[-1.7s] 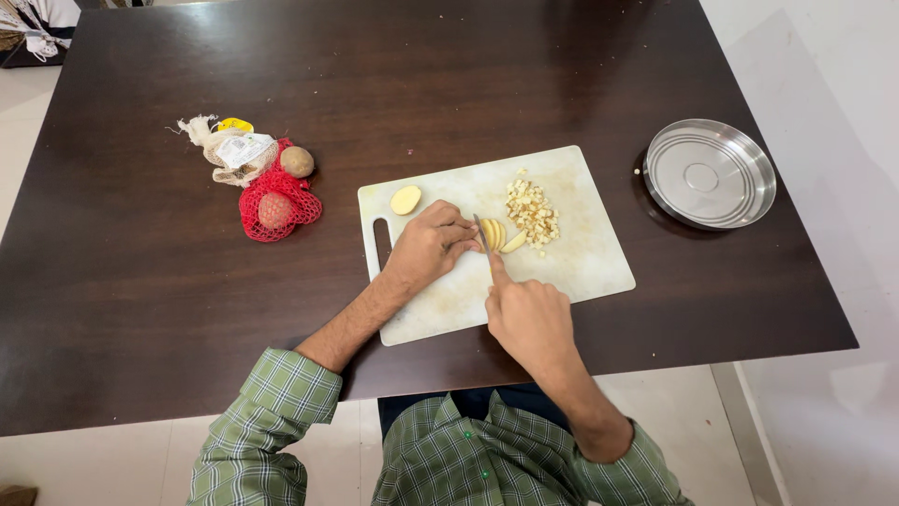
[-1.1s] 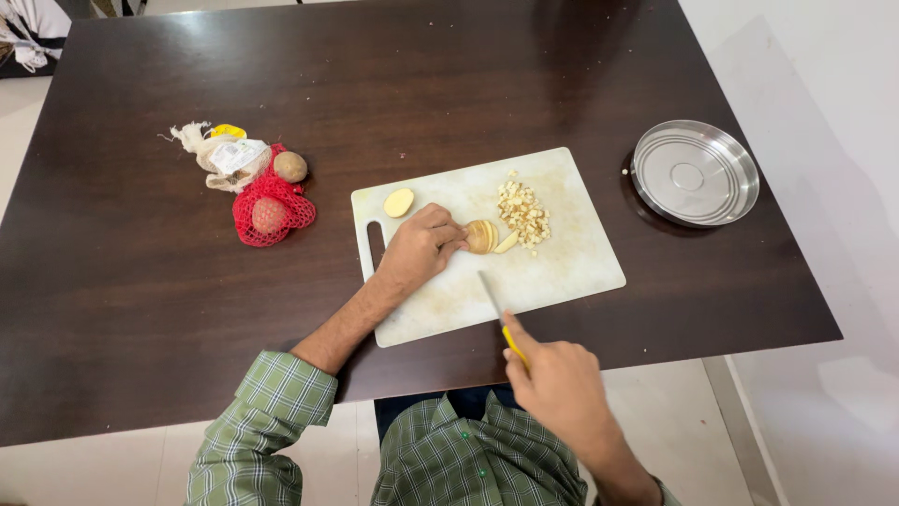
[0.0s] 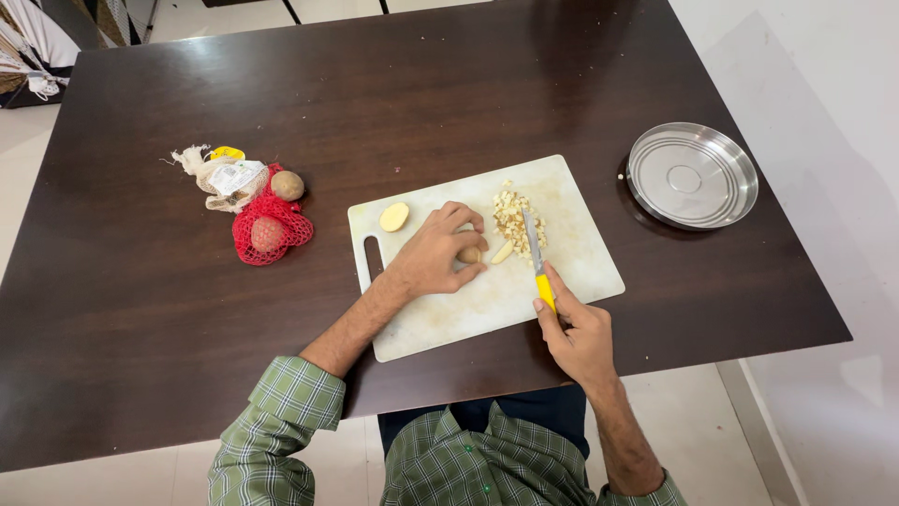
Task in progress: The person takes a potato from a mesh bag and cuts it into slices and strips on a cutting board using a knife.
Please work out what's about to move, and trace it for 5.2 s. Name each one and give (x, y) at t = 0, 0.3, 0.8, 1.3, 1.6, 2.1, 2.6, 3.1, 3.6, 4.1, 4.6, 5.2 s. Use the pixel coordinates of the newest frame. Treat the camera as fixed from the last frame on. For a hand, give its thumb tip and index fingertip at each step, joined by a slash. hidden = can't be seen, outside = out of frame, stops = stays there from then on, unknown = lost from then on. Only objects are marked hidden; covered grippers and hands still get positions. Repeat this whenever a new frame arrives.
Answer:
yellow-handled knife: (541, 277) (539, 277) (540, 277) (542, 274) (543, 274) (518, 284) (498, 278) (504, 288) (495, 287) (495, 288) (498, 306) (491, 291)
sliced potato half: (471, 250) (459, 249) (438, 238) (427, 237) hidden hidden hidden hidden hidden hidden hidden hidden
small potato end slice: (503, 253) (503, 253) (503, 253) (501, 251) (497, 254) (477, 243) stops
left hand: (477, 269)/(483, 253) (470, 262)/(469, 247) (451, 259)/(462, 214) (504, 267)/(493, 251) (492, 263)/(485, 254) (475, 253)/(473, 244) (473, 252)/(475, 246) (468, 253)/(468, 247) (468, 250)/(468, 244) (463, 252)/(463, 246) stops
right hand: (539, 302)/(547, 263) (538, 304)/(546, 264) (537, 303)/(544, 263) (538, 299)/(549, 260) (538, 299)/(549, 259) (521, 309)/(520, 271) (501, 301)/(495, 260) (509, 314)/(505, 273) (498, 314)/(497, 273) (500, 314)/(496, 275) (503, 336)/(499, 292) (495, 313)/(491, 275)

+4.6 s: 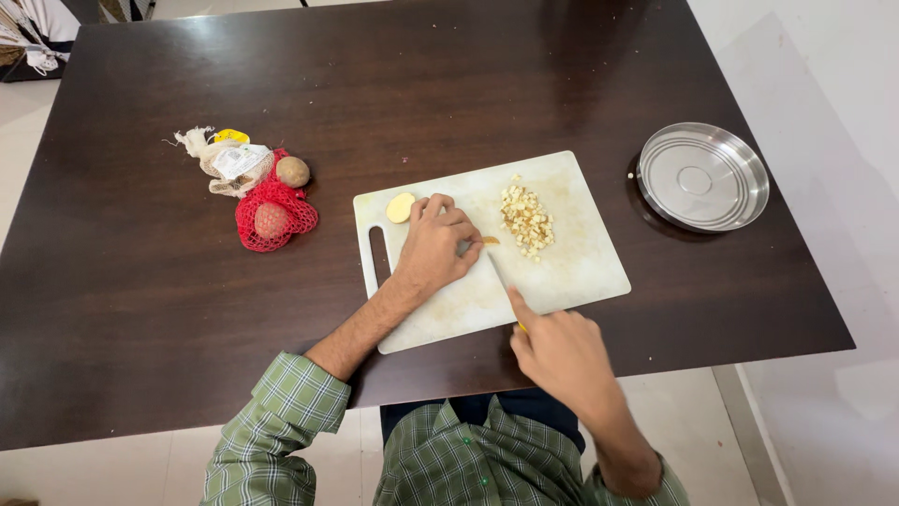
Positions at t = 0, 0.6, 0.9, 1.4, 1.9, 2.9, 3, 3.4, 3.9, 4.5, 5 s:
yellow-handled knife: (511, 301) (503, 285) (503, 287) (502, 288) (504, 295) (505, 318) (496, 322) (524, 276) (540, 276) (495, 278) (488, 288)
left hand: (476, 246)/(474, 240) (474, 246)/(474, 241) (474, 245)/(471, 240) (470, 245)/(467, 242) (470, 246)/(466, 240) (467, 245)/(464, 241) (464, 242)/(468, 238) (448, 239)/(462, 217) (438, 252)/(460, 209) (442, 253)/(449, 212) (442, 253)/(447, 218)
right hand: (516, 331)/(512, 287) (507, 308)/(504, 269) (510, 319)/(506, 277) (510, 313)/(504, 274) (513, 327)/(507, 284) (513, 348)/(507, 306) (505, 348)/(495, 309) (529, 298)/(523, 262) (548, 296)/(538, 265) (505, 303)/(498, 266) (498, 312)/(490, 275)

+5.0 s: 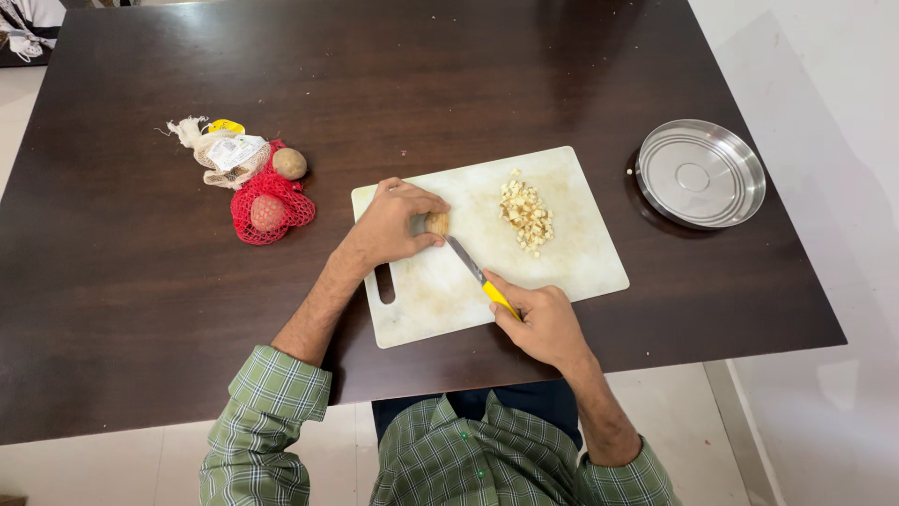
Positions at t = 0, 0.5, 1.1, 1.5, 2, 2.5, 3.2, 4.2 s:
yellow-handled knife: (486, 284) (496, 283) (511, 271) (511, 270) (531, 259) (527, 261) (494, 273) (533, 287)
pale potato slice: hidden (452, 228) (453, 226) (454, 228) (480, 248) (477, 249) (478, 241) (481, 235)
left hand: (440, 248)/(445, 213) (442, 247)/(448, 212) (451, 242)/(452, 215) (454, 248)/(455, 216) (473, 263)/(476, 235) (484, 267)/(475, 235) (477, 256)/(472, 234) (481, 252)/(479, 228)
right hand: (495, 307)/(488, 270) (504, 309)/(498, 271) (513, 297)/(515, 259) (513, 296)/(516, 258) (529, 283)/(539, 245) (523, 286)/(534, 241) (496, 297)/(496, 257) (533, 315)/(537, 272)

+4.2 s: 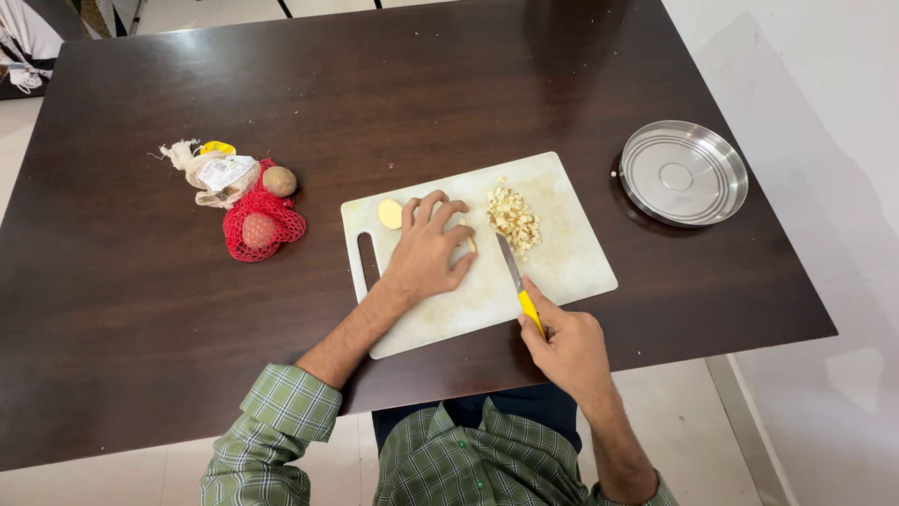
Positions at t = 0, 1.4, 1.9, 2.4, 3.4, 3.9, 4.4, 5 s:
yellow-handled knife: (523, 292) (499, 293) (499, 288) (496, 270) (486, 290) (494, 293) (479, 302) (508, 287)
left hand: (471, 259)/(468, 236) (459, 255)/(458, 251) (461, 254)/(459, 248) (461, 253)/(461, 247) (461, 252)/(459, 247) (449, 249)/(465, 231) (439, 225)/(442, 209) (447, 243)/(464, 218)
right hand: (524, 320)/(526, 277) (504, 315)/(498, 281) (505, 309)/(499, 274) (499, 286)/(495, 255) (489, 315)/(486, 281) (498, 314)/(495, 279) (485, 325)/(481, 291) (510, 309)/(510, 276)

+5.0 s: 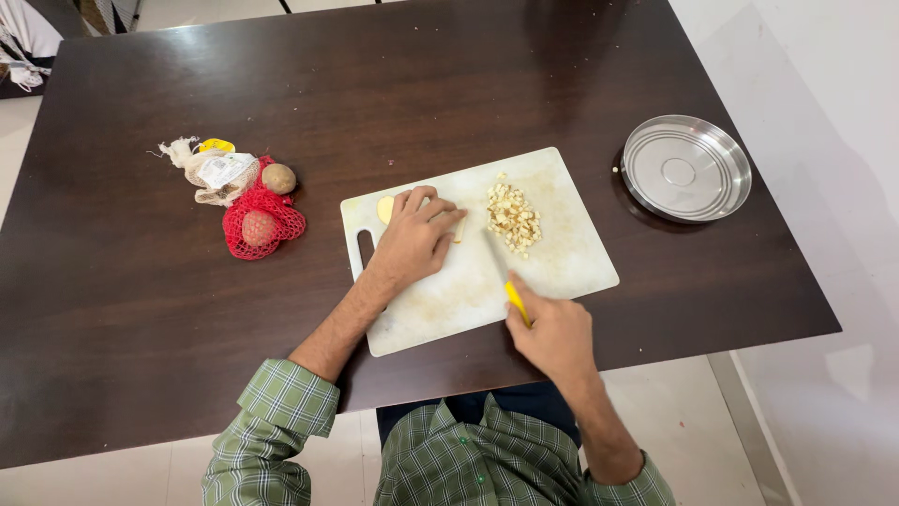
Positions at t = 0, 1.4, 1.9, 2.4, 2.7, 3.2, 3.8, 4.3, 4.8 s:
yellow-handled knife: (508, 282) (503, 285) (500, 286) (508, 282) (496, 283) (490, 280) (497, 282) (497, 288) (494, 292)
left hand: (447, 238)/(464, 213) (455, 246)/(456, 238) stops
right hand: (511, 305)/(511, 272) (508, 308)/(503, 275) (503, 310)/(500, 276) (513, 309)/(510, 275) (501, 310)/(496, 278) (494, 307)/(491, 272) (503, 303)/(497, 270) (504, 312)/(498, 279) (503, 321)/(496, 286)

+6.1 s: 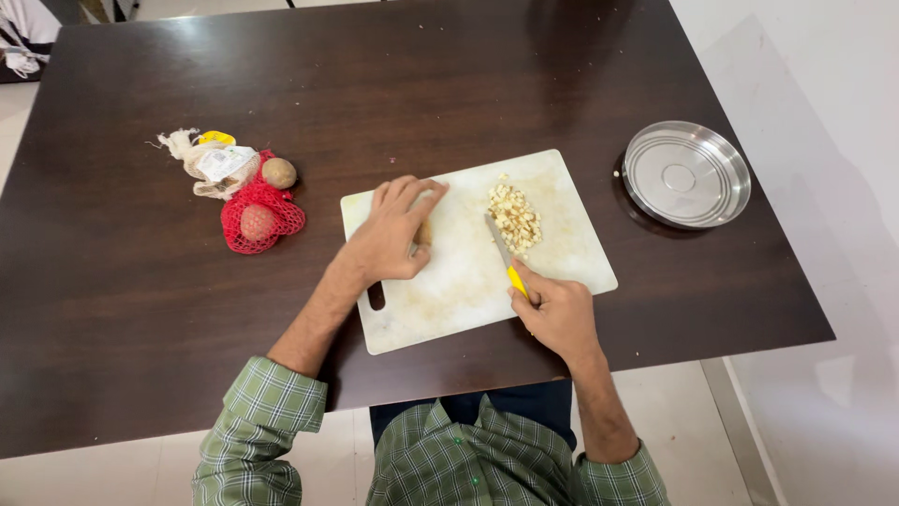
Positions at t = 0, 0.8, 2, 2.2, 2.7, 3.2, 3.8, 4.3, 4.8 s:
yellow-handled knife: (511, 268) (511, 268) (510, 268) (511, 265) (502, 267) (487, 273) (486, 276) (528, 300) (520, 285)
potato slice with skin edge: hidden (427, 233) (456, 233) (455, 238) (467, 240) (469, 246) stops
left hand: (421, 245)/(442, 195) (420, 245)/(430, 220) (440, 232)/(440, 227) (435, 233)/(444, 228) (455, 233)/(458, 217) (467, 257)/(463, 240) (465, 254)/(461, 243) (459, 241)/(462, 213) (462, 248)/(470, 235)
right hand: (513, 291)/(514, 256) (514, 291)/(516, 256) (513, 292)/(515, 257) (513, 290)/(517, 255) (502, 296)/(505, 256) (491, 298)/(487, 262) (490, 299)/(483, 259) (526, 331)/(528, 286) (520, 313)/(523, 273)

